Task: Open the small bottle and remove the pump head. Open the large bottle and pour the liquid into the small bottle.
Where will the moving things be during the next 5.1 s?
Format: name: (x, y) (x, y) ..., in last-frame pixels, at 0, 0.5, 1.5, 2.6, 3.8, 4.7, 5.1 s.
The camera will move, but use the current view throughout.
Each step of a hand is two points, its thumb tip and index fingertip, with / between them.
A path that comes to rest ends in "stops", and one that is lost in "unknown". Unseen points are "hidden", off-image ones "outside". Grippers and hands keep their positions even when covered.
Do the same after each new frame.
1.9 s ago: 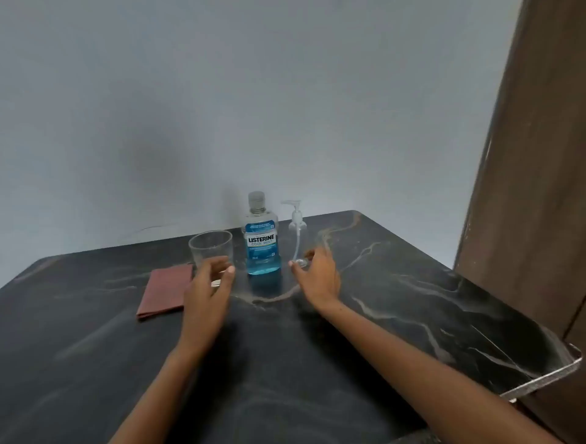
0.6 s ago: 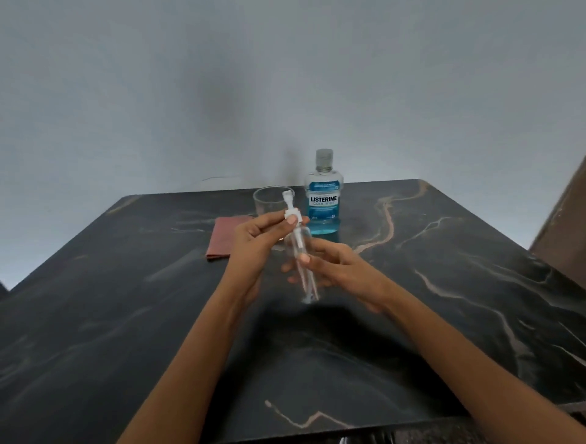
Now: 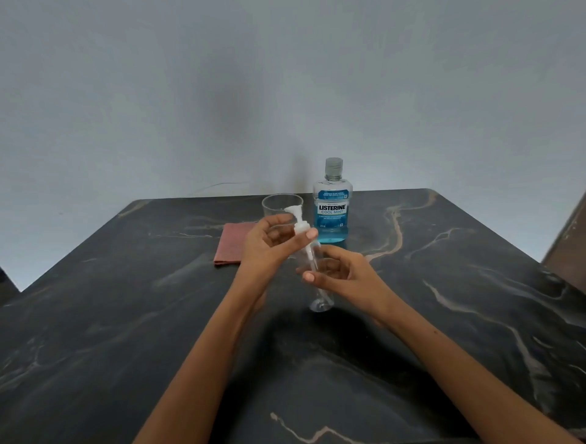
small clear plastic bottle: (316, 275) (315, 270) (323, 270) (308, 274) (298, 280) (310, 284) (310, 284)
white pump head with tube: (302, 228) (304, 225) (258, 172) (291, 282) (262, 286) (275, 287) (275, 287)
left hand: (313, 233)/(296, 216) (315, 230)/(313, 216) (260, 151)/(259, 164) (304, 282)/(294, 268) (275, 271)/(266, 269) (290, 207)/(292, 213) (285, 211)/(289, 216)
right hand: (305, 275)/(303, 247) (301, 274)/(307, 247) (307, 279)/(316, 251) (294, 283)/(309, 253) (287, 296)/(297, 260) (308, 210)/(346, 199) (312, 221)/(347, 207)

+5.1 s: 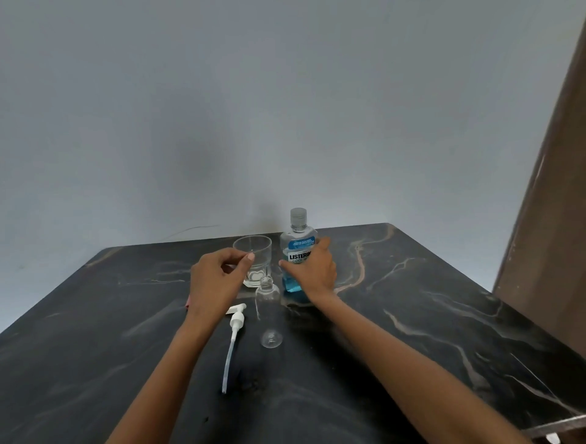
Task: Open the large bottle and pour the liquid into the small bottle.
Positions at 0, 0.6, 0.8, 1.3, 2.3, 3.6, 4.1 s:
Listerine mouthwash bottle: (299, 256) (318, 296) (318, 297) (317, 298) (319, 299) (324, 301) (324, 301)
translucent bottle cap: (299, 217) (318, 245) (318, 248) (317, 249) (315, 238) (316, 253) (335, 306)
left hand: (252, 254)/(256, 259) (313, 248)/(311, 216) (315, 250)/(323, 230) (320, 248)/(320, 231) (338, 228)/(320, 220) (334, 248)/(324, 235) (342, 300)/(327, 287)
right hand: (280, 260)/(311, 246) (298, 307)/(329, 276) (309, 308)/(331, 284) (312, 306)/(332, 288) (310, 304)/(330, 285) (318, 289)/(341, 261) (334, 317)/(340, 286)

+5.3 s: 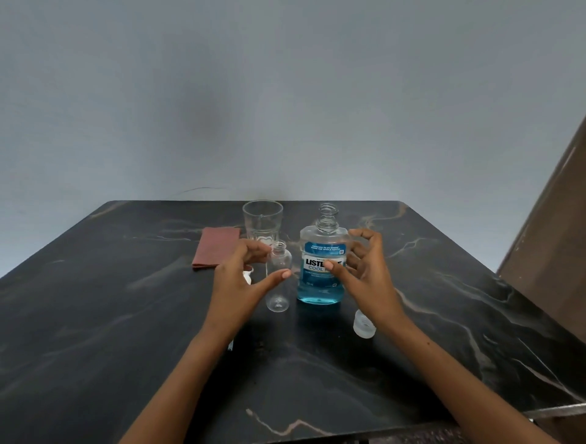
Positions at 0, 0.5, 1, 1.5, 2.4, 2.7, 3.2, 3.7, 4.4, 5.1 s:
small clear plastic bottle: (278, 277) (267, 278) stops
Listerine mouthwash bottle: (322, 263) (314, 265) (329, 264) (331, 257) (334, 248) (334, 244) (334, 242) (334, 239) stops
left hand: (291, 273)/(272, 252) (283, 269)/(266, 252) stops
right hand: (325, 263)/(344, 235) (318, 259)/(311, 223) (328, 254)/(300, 218) (332, 248)/(300, 218) (335, 237)/(297, 214) (334, 234)/(295, 214) (334, 231)/(294, 213) (332, 229)/(294, 209) stops

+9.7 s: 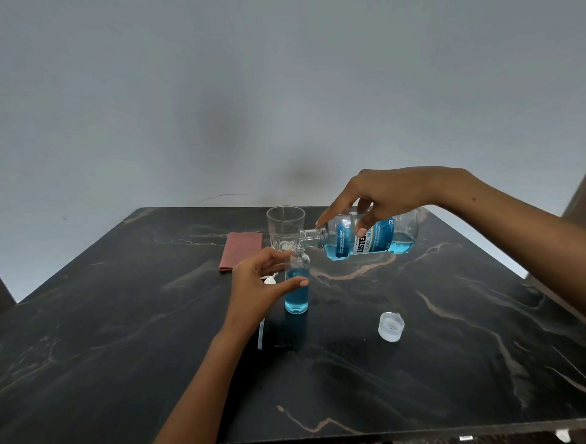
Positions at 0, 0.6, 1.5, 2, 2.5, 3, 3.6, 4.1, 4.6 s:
Listerine mouthwash bottle: (363, 233) (363, 233) (363, 232) (363, 231) (363, 230) (363, 230) (362, 249) (365, 264) (369, 266)
right hand: (355, 232)/(316, 222) (355, 232)/(317, 222) (355, 232)/(316, 224) (353, 229)/(316, 223) (353, 229)/(317, 223) (354, 229)/(315, 222) (360, 240)/(322, 225) (373, 260)/(368, 225) (382, 266)/(386, 231)

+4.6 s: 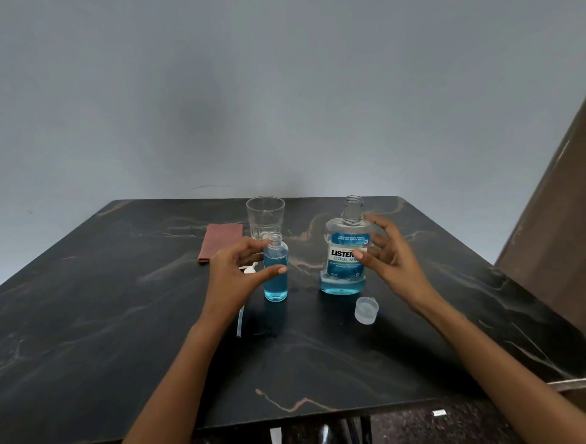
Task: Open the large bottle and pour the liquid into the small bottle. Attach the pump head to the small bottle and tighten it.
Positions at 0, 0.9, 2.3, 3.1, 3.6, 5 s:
small clear plastic bottle: (276, 269) (274, 269) (283, 277) stops
white pump head with tube: (249, 272) (249, 272) (251, 278) (243, 192) (242, 152) (288, 222)
left hand: (287, 268)/(276, 243) (264, 240)/(268, 236) (265, 272)/(250, 268) (252, 198)/(240, 187) (251, 154)/(237, 142) (294, 229)/(288, 211)
right hand: (358, 253)/(362, 219) (315, 280)/(327, 256) (266, 283)/(282, 251) stops

